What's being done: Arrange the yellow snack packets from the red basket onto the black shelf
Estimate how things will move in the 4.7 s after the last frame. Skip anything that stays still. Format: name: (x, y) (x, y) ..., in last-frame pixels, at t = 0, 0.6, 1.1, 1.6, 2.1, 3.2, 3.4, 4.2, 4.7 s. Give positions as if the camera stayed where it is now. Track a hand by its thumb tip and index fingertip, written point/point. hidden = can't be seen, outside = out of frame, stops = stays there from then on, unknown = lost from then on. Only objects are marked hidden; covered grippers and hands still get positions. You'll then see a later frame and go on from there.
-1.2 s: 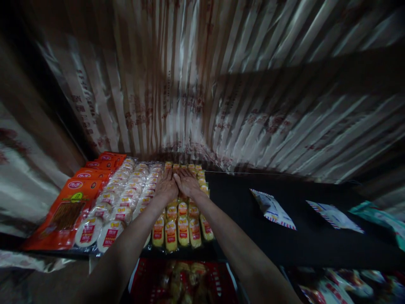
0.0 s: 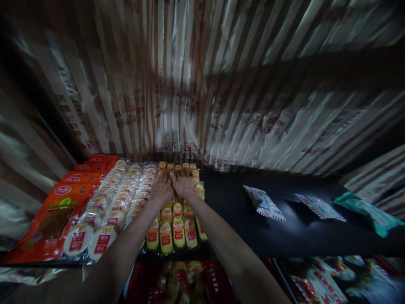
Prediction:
left hand: (171, 185)/(172, 175) (175, 187)/(175, 176) (181, 185)/(179, 177) (180, 187)/(179, 178) (174, 189)/(174, 181) (178, 209)/(173, 195) (174, 206)/(170, 192) (171, 208)/(166, 193) (175, 213)/(172, 196)

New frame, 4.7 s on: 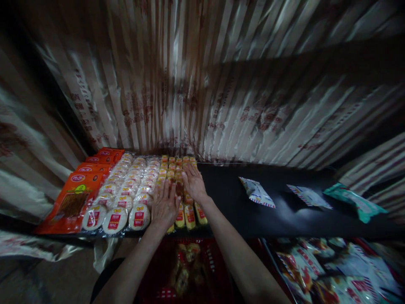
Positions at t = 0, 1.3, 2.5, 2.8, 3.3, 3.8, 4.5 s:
left hand: (177, 197)/(174, 183) (186, 214)/(184, 197) (171, 227)/(169, 209) (170, 232)/(169, 214) (169, 232)/(168, 214) (174, 233)/(172, 214) (178, 227)/(182, 208)
right hand: (183, 173)/(183, 167) (199, 189)/(200, 181) (194, 206)/(201, 193) (191, 215)/(201, 200) (181, 223)/(197, 202) (183, 231)/(193, 209) (188, 229)/(190, 215)

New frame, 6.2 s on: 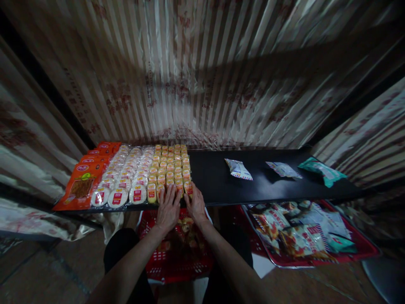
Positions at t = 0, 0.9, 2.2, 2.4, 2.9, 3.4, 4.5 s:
left hand: (179, 204)/(181, 190) (179, 202)/(181, 188) (161, 199)/(159, 185) (162, 198)/(160, 184) (160, 196)/(161, 182) (163, 196)/(163, 183) (166, 190)/(164, 177)
right hand: (187, 194)/(190, 183) (186, 184)/(190, 176) (184, 180)/(191, 171) (185, 180)/(193, 172) (185, 180)/(191, 173) (185, 181)/(192, 172) (178, 177)/(181, 167)

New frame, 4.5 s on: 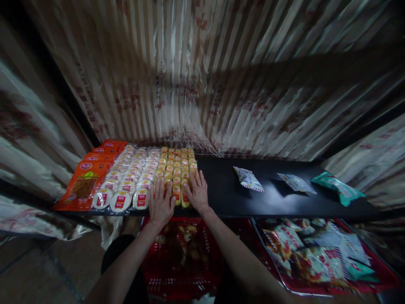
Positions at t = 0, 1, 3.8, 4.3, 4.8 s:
small yellow snack packet with red label: hidden hidden (177, 248) (176, 266) (173, 265)
left hand: (173, 197)/(171, 182) (176, 218)/(181, 204) (177, 259)/(177, 241) (175, 264)/(174, 253) (171, 262)/(168, 257)
right hand: (186, 184)/(189, 173) (207, 200)/(208, 189) unknown

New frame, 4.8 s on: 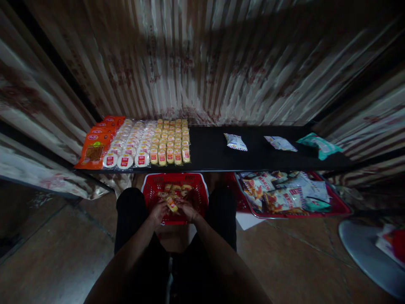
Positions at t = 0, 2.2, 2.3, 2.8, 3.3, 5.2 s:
small yellow snack packet with red label: (171, 204) (171, 197) (171, 197) (171, 197) (171, 195) (181, 194)

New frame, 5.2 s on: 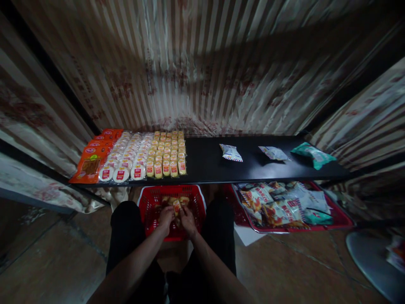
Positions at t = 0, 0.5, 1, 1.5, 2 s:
small yellow snack packet with red label: (177, 208) (184, 202) (192, 191) (197, 173) (199, 167)
left hand: (174, 212)/(174, 208) (182, 207)/(182, 203) (188, 198)/(190, 193) (192, 183)/(195, 175) (195, 175)/(198, 168)

